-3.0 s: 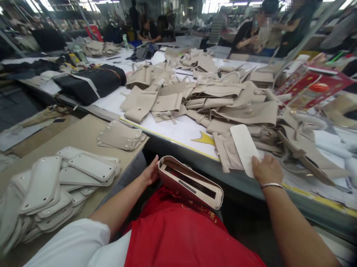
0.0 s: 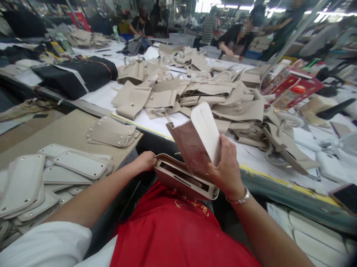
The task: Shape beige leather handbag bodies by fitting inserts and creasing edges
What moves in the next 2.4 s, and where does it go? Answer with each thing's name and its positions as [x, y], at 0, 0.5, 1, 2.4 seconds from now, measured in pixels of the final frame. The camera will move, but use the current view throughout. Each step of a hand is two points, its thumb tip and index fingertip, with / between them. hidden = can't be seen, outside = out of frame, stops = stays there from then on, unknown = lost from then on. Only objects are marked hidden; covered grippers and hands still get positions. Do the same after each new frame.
beige leather handbag body: [184, 179] [181, 179] [184, 187] [178, 181]
fabric lining insert with white base: [198, 141] [189, 159] [181, 173] [173, 171]
right hand: [205, 157]/[221, 135] [202, 172]/[210, 150] [191, 184]/[187, 163] [178, 185]/[175, 168]

